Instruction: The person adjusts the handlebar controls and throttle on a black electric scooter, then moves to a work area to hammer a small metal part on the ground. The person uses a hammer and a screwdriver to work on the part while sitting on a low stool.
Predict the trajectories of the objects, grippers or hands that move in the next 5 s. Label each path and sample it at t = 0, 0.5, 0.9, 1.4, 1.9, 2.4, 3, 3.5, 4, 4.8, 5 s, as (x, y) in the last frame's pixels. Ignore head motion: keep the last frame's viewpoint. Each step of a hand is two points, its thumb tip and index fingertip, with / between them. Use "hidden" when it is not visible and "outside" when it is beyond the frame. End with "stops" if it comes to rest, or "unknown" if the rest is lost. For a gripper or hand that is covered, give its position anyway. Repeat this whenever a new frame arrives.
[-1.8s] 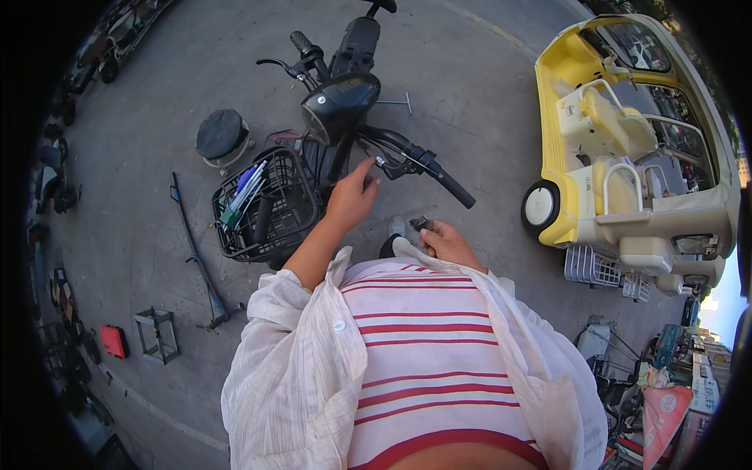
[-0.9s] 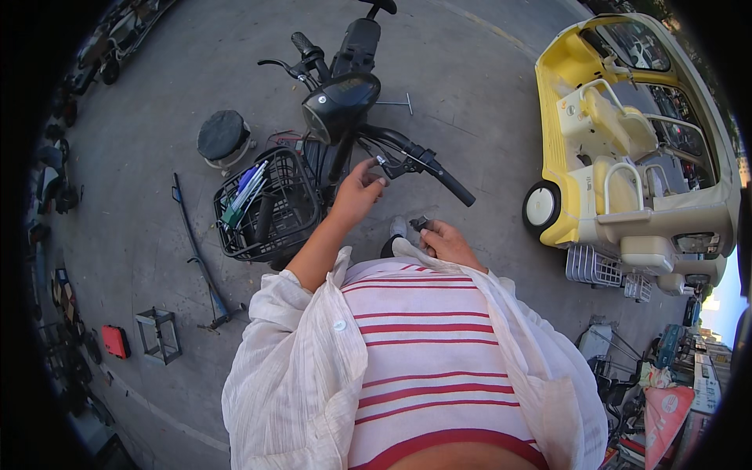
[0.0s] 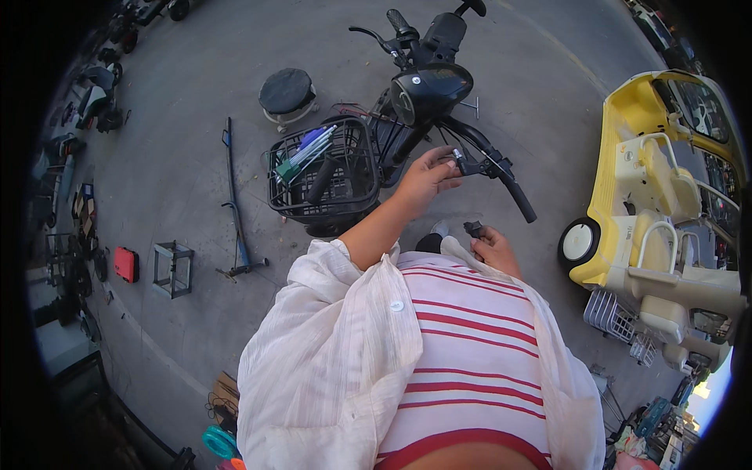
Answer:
black brake lever: (475, 230) (476, 219) (428, 199) (288, 174) (302, 162) (302, 165) (289, 193) (296, 248) (309, 260) (317, 266) (317, 267)
left hand: (450, 162)/(453, 149) (375, 199)/(377, 192) (414, 207)/(415, 197) (291, 167)/(295, 167) (309, 169)/(298, 167) (311, 174)/(296, 172) (301, 194)/(286, 196) (307, 243)/(298, 248) (319, 258)/(312, 263) (326, 264)/(317, 268) (327, 265)/(318, 269)
right hand: (473, 239)/(470, 233) (476, 232)/(473, 221) (438, 212)/(430, 200) (383, 205)/(377, 202) (388, 224)/(383, 222) (418, 222)/(411, 220) (423, 207)/(416, 207) (454, 193)/(448, 193) (472, 177)/(469, 179) (474, 174)/(468, 176) (468, 171)/(464, 177)

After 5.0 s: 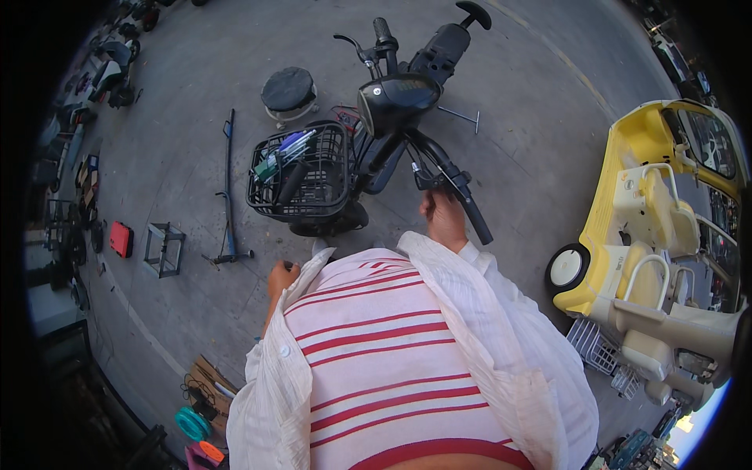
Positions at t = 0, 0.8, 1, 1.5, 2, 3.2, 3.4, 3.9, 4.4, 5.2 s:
black brake lever: (288, 266) (290, 270) (289, 266) (290, 264) (293, 263) hidden hidden (262, 218) (287, 202) hidden
left hand: (296, 265)/(289, 267) (298, 268)/(292, 271) (296, 264)/(291, 266) (296, 262)/(293, 261) (300, 263)/(298, 261) (302, 269)/(299, 266) (297, 267)/(294, 265) (267, 217)/(266, 213) (295, 200)/(295, 196) (319, 211)/(319, 208)
right hand: (434, 187)/(429, 193) (440, 170)/(443, 159) (442, 169)/(444, 158) (443, 176)/(444, 165) (433, 176)/(432, 176) (436, 182)/(438, 171) (436, 184)/(439, 171) (450, 187)/(448, 178) (472, 191)/(473, 167) (454, 202)/(463, 183)

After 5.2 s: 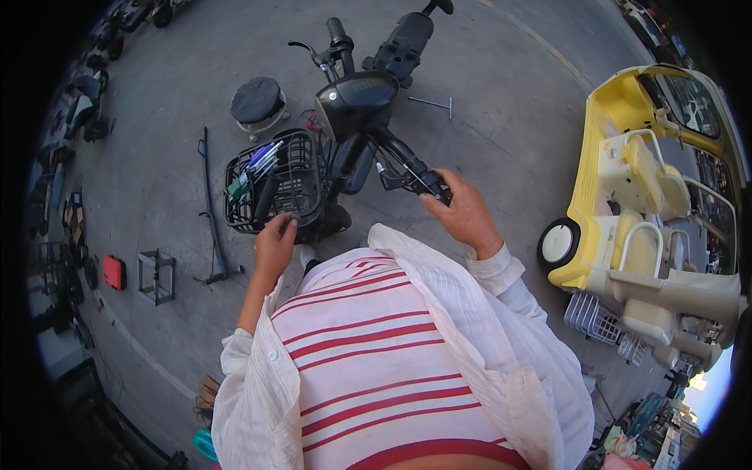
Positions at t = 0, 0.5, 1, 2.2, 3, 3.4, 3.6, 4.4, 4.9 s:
left hand: (294, 223)/(294, 219) (300, 227)/(301, 223) (316, 221)/(318, 215) (385, 170)/(385, 160) (384, 170)/(384, 163) (383, 168)/(386, 166) (383, 168)/(385, 166) (364, 176)/(367, 173) (251, 205)/(249, 203)
right hand: (426, 199)/(433, 177) (425, 198)/(434, 179) (425, 197)/(435, 170) (425, 198)/(441, 163) stops

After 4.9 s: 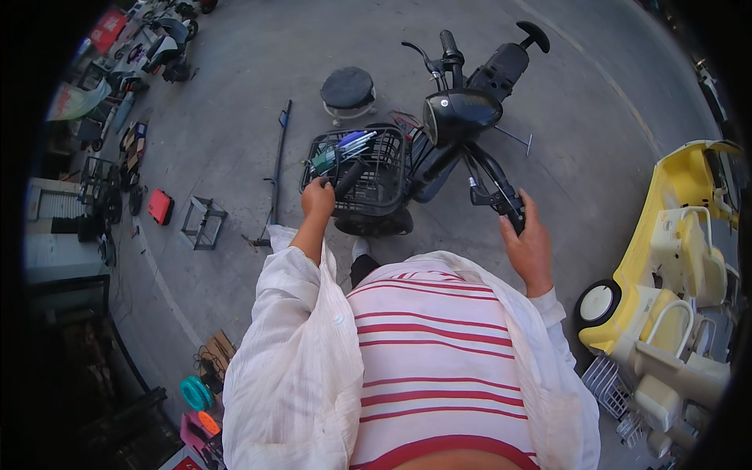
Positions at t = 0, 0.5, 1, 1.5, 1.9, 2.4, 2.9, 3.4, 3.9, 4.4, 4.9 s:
black brake lever: hidden (334, 177) (273, 243) (189, 319) (163, 315) (132, 293) (120, 285) (123, 273) (132, 260) (132, 250) (139, 239)
small metal part: hidden hidden hidden (189, 305) (163, 303) (134, 284) (123, 280) (125, 272) (165, 271) (183, 282) (193, 288)
left hand: (331, 182)/(329, 179) (339, 179)/(334, 179) (274, 246)/(280, 242) (197, 326)/(201, 322) (167, 321)/(170, 319) (137, 301)/(139, 301) (123, 288)/(124, 283) (125, 277)/(126, 269) (132, 254)/(136, 252) (132, 241)/(135, 238) (140, 228)/(144, 224)
right hand: (504, 220)/(524, 193) (548, 225)/(564, 203) (312, 217)/(308, 201) (177, 302)/(182, 307) (155, 299)/(160, 302) (127, 282)/(132, 282) (119, 280)/(124, 279) (122, 274)/(127, 274) (165, 273)/(167, 273) (184, 284)/(184, 283) (193, 291)/(194, 289)

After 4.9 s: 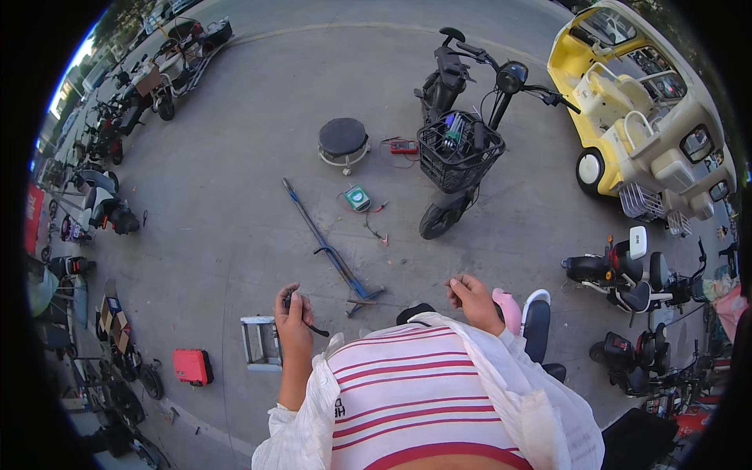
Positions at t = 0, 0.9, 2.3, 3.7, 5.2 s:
black brake lever: (298, 314) (300, 193) (189, 139) (209, 88) (156, 150)
small metal part: (449, 283) (443, 145) (274, 46) (247, 49) (167, 106)
left hand: (295, 293)/(297, 286) (294, 175)/(295, 179) (181, 138)/(184, 138) (204, 88)/(206, 91) (152, 151)/(156, 151)
right hand: (456, 280)/(448, 285) (452, 140)/(447, 144) (275, 44)/(275, 48) (246, 47)/(247, 50) (166, 103)/(168, 106)

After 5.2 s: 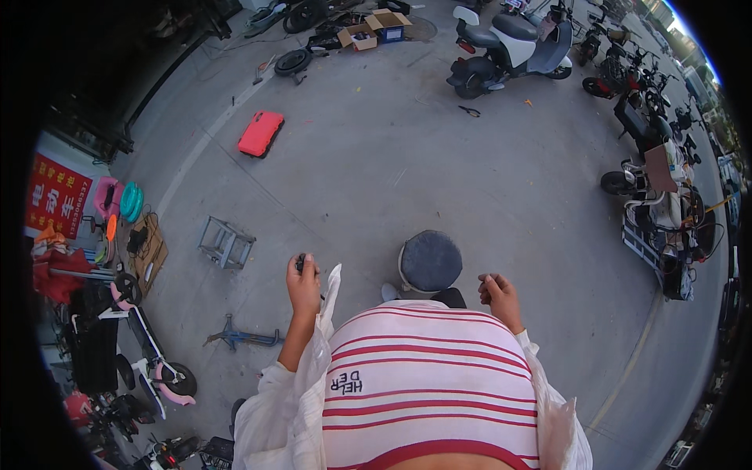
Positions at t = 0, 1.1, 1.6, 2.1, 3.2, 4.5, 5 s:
black brake lever: (302, 266) (285, 121) (245, 67) (237, 52) (191, 65) (173, 70) (141, 93)
small metal part: (482, 277) (412, 78) (349, 35) (318, 17) (267, 23) (233, 32) hidden
left hand: (309, 254)/(313, 258) (290, 113)/(292, 118) (248, 61)/(250, 64) (238, 48)/(240, 51) (193, 62)/(195, 64) (173, 69)/(175, 70) (142, 92)/(143, 92)
right hand: (490, 278)/(481, 280) (416, 75)/(412, 82) (350, 32)/(348, 39) (320, 14)/(319, 19) (268, 19)/(268, 23) (234, 30)/(234, 33) (205, 46)/(208, 47)

